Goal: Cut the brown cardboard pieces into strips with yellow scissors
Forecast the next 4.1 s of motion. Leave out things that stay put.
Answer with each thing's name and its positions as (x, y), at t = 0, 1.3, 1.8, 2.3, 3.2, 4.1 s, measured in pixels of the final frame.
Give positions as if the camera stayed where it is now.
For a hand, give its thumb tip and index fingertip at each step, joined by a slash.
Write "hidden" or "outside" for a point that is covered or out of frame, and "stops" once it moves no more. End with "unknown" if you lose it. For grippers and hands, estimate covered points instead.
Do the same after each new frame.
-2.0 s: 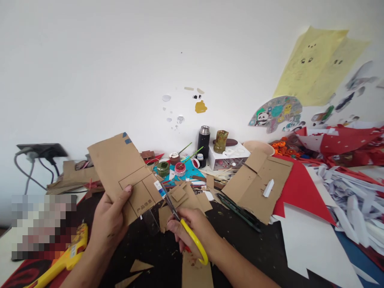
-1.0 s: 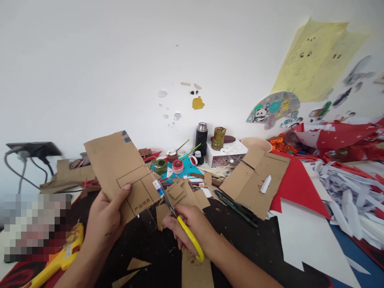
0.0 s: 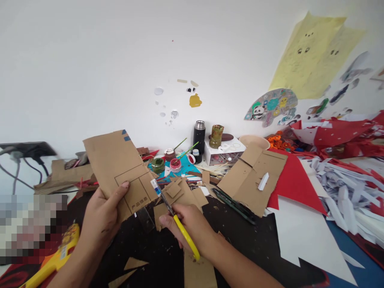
brown cardboard sheet with printed label: (121, 174) (117, 175) (122, 177) (122, 177) (128, 180) (125, 179)
left hand: (132, 180)/(126, 175) (133, 181)/(123, 176) (137, 186)/(129, 180) (137, 187)/(127, 178) (142, 192)/(131, 184) (142, 191)/(130, 181)
right hand: (154, 221)/(169, 227) (153, 227)/(162, 229) (154, 228)/(163, 229) (159, 222)/(167, 229) (155, 229)/(163, 228) (161, 220)/(165, 228)

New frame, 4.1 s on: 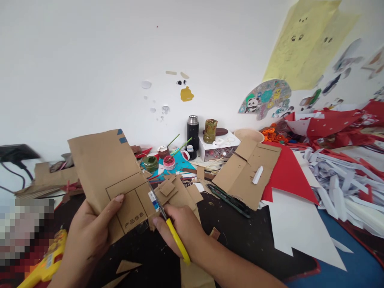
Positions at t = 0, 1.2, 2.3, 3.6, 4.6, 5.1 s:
brown cardboard sheet with printed label: (112, 181) (120, 182) (121, 183) (149, 198) (138, 197) (129, 208)
scissors with yellow and red handles: (167, 221) (169, 219) (180, 203) (186, 195) (166, 186) (168, 194)
left hand: (130, 193)/(119, 182) (139, 198)/(127, 190) (137, 200)/(124, 191) (153, 214)/(147, 202) unknown
right hand: (153, 221)/(159, 228) (151, 218)/(159, 227) (165, 197)/(170, 210) (174, 189)/(175, 200) (155, 179)/(150, 195) (152, 189)/(151, 197)

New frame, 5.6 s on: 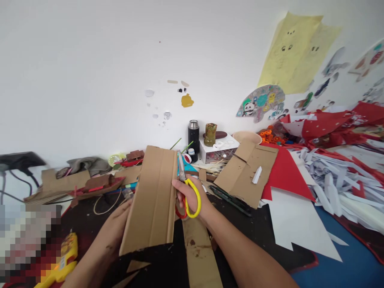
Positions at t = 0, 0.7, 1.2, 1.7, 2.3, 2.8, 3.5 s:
brown cardboard sheet with printed label: (154, 196) (160, 194) (139, 177) (144, 174) (143, 175) (138, 175) (92, 179)
scissors with yellow and red handles: (185, 182) (187, 181) (179, 187) (182, 184) (179, 187) (178, 189) (169, 195)
left hand: (144, 203)/(143, 201) (144, 197)/(147, 195) (127, 187)/(129, 188) (134, 193)/(136, 186) (136, 193)/(137, 188) (140, 192)/(141, 189) (121, 189)/(115, 194)
right hand: (171, 180)/(178, 187) (173, 178)/(178, 183) (165, 187)/(173, 192) (168, 184)/(178, 190) (165, 186)/(174, 192) (163, 187)/(172, 194) (165, 190)/(153, 199)

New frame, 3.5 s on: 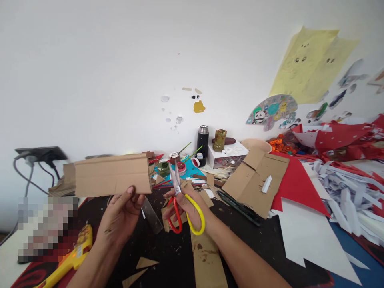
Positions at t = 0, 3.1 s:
brown cardboard sheet with printed label: (113, 175) (94, 201)
scissors with yellow and red handles: (180, 196) (173, 210)
left hand: (136, 186)/(131, 191) (142, 191)/(147, 191)
right hand: (178, 191)/(165, 199) (158, 211)/(167, 220)

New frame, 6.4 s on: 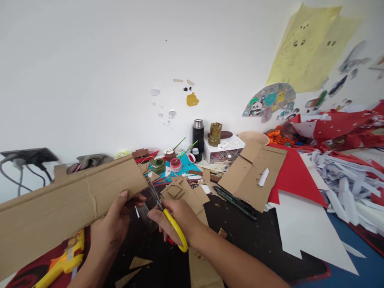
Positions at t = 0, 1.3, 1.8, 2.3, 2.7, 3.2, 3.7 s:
brown cardboard sheet with printed label: hidden hidden hidden (78, 202) (98, 195) (104, 193) (116, 195)
scissors with yellow and red handles: (164, 210) (164, 211) (164, 209) (170, 202) (176, 194) (171, 198) (179, 195)
right hand: (145, 213)/(155, 221) (146, 215)/(157, 222) (142, 216)/(151, 215) (151, 201)/(160, 208) (164, 188)/(164, 199) (163, 193)/(160, 216) (171, 182)/(170, 208)

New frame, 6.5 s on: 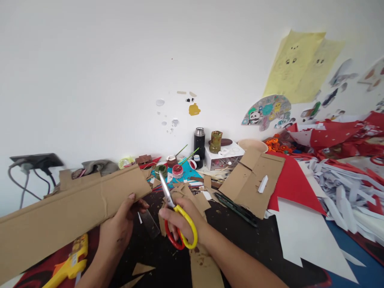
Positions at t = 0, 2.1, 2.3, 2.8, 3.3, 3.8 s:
brown cardboard sheet with printed label: hidden hidden hidden (94, 202) (108, 198) (105, 198)
scissors with yellow and red handles: (173, 208) (182, 198) (176, 203) (178, 200) (180, 198) (184, 195)
right hand: (157, 211)/(165, 215) (165, 197)/(172, 200) (159, 206)/(167, 210) (164, 199)/(164, 204) (167, 196)/(169, 201) (170, 193)/(174, 198)

